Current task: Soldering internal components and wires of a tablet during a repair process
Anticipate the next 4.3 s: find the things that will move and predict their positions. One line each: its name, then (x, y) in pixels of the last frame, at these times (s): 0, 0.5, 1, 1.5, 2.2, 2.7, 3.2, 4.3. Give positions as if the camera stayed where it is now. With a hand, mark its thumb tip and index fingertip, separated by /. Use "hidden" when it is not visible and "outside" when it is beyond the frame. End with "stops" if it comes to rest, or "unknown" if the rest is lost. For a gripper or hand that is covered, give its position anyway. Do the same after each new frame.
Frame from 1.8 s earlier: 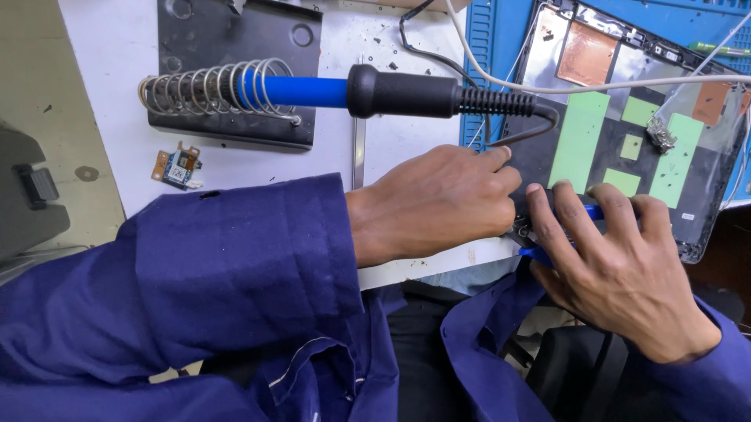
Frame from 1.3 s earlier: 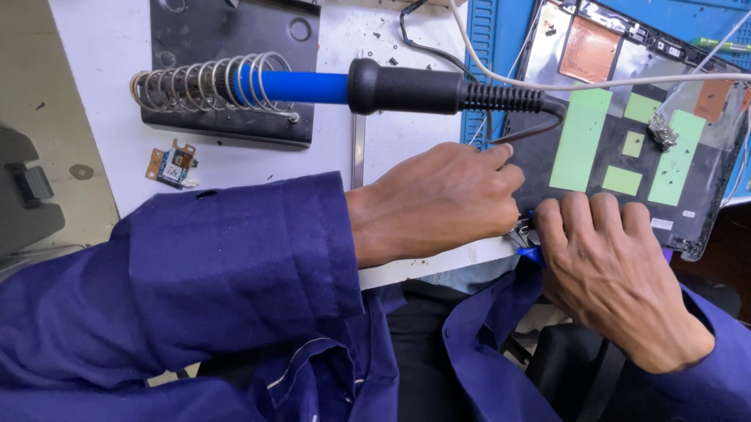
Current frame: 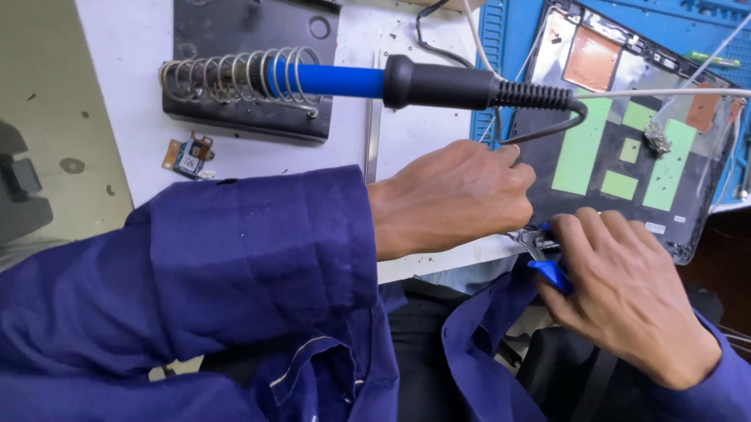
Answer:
blue-handled flush cutters: (547, 258) (560, 219) (546, 206) (541, 206) (560, 216) (547, 213) (542, 212) (558, 220)
left hand: (479, 186)/(472, 217) (502, 185)/(478, 217) (484, 186)/(464, 208) (489, 187)/(470, 210) (498, 181)/(473, 209) (490, 185)/(465, 210) (486, 191)/(463, 208) (509, 182)/(478, 212)
right hand: (538, 277)/(566, 245) (589, 207)/(576, 186) (554, 189)/(552, 180) (547, 195)/(552, 191) (560, 199)/(568, 206) (557, 201)/(558, 194) (552, 207)/(550, 195) (548, 199)/(554, 199)

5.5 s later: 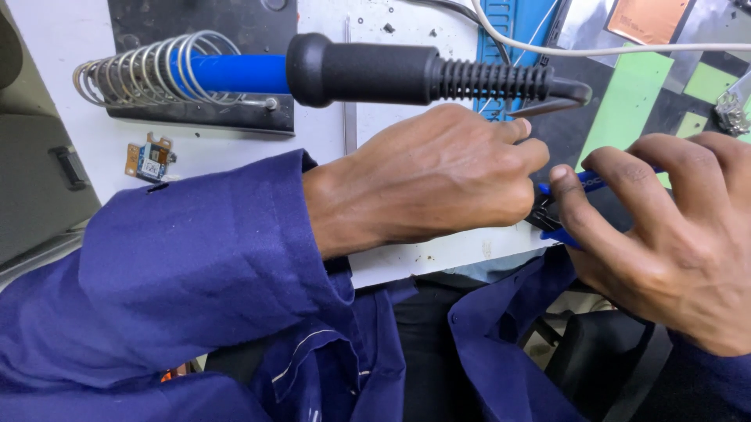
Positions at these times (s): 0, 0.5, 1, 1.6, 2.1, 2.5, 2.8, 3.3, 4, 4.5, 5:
blue-handled flush cutters: (554, 209) (558, 204) (559, 216) (557, 209) (548, 202) (547, 202) (569, 216) (664, 147) (673, 133) stops
blue and black soldering iron: (282, 74) (282, 74) (282, 74) (282, 74) (282, 74) (282, 74) (282, 74) (282, 74) (282, 74) (692, 175) outside
left hand: (492, 173)/(470, 196) (509, 161)/(478, 190) (494, 156)/(469, 193) (493, 170)/(473, 190) (506, 165)/(476, 188) (490, 176)/(469, 190) (491, 183)/(461, 196) (501, 197)/(470, 227) (485, 345)/(491, 348) (490, 354)/(495, 348) (479, 341)/(474, 350)
right hand: (585, 205)/(567, 181) (558, 190)/(576, 193) (573, 194)/(583, 203) (561, 217)/(566, 168) (559, 181)/(569, 183) (557, 173)/(577, 184) (569, 214)/(578, 178) (619, 164)/(696, 98) (409, 183)/(391, 158) (720, 323)/outside (735, 270)/outside

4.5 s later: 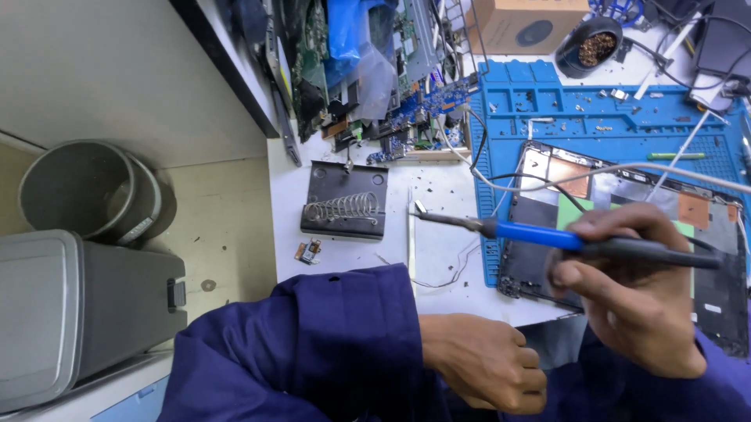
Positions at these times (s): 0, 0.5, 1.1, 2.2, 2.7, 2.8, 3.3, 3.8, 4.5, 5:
blue and black soldering iron: (563, 240) (676, 305) (638, 297) (635, 300) (633, 297) (632, 296) (632, 296) (633, 297) stops
left hand: (521, 394)/(524, 391) (514, 395)/(510, 401) (490, 388)/(490, 392) (490, 242)/(476, 267) (487, 241)/(473, 265) (487, 243)/(474, 265) (485, 240)/(474, 265) (487, 239)/(474, 266) (489, 243)/(474, 266) (492, 244)/(475, 266)
right hand: (560, 273)/(589, 236) (642, 305)/(661, 299) (597, 291)/(592, 285) (596, 294)/(590, 290) (596, 288)/(590, 286) (596, 287)/(589, 285) (595, 287)/(588, 285) (595, 291)/(589, 290) stops

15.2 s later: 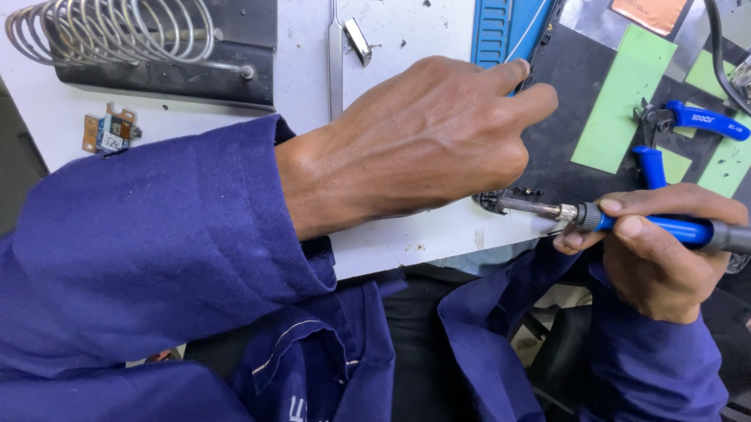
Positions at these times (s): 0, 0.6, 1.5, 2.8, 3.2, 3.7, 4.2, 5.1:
blue and black soldering iron: (667, 227) (672, 229) (676, 223) (676, 228) (673, 231) (677, 225) (674, 226) (685, 219)
left hand: (482, 121)/(448, 167) (485, 123)/(449, 163) (484, 116)/(447, 165) (480, 110)/(448, 161) (482, 107)/(449, 164) (482, 110)/(450, 161) (480, 108)/(448, 163) (473, 103)/(446, 164)
right hand: (620, 219)/(608, 201) (624, 222)/(611, 209) (627, 212)/(613, 200) (628, 220)/(614, 204) (627, 225)/(614, 209) (628, 215)/(614, 200) (628, 218)/(614, 201) (638, 212)/(623, 195)

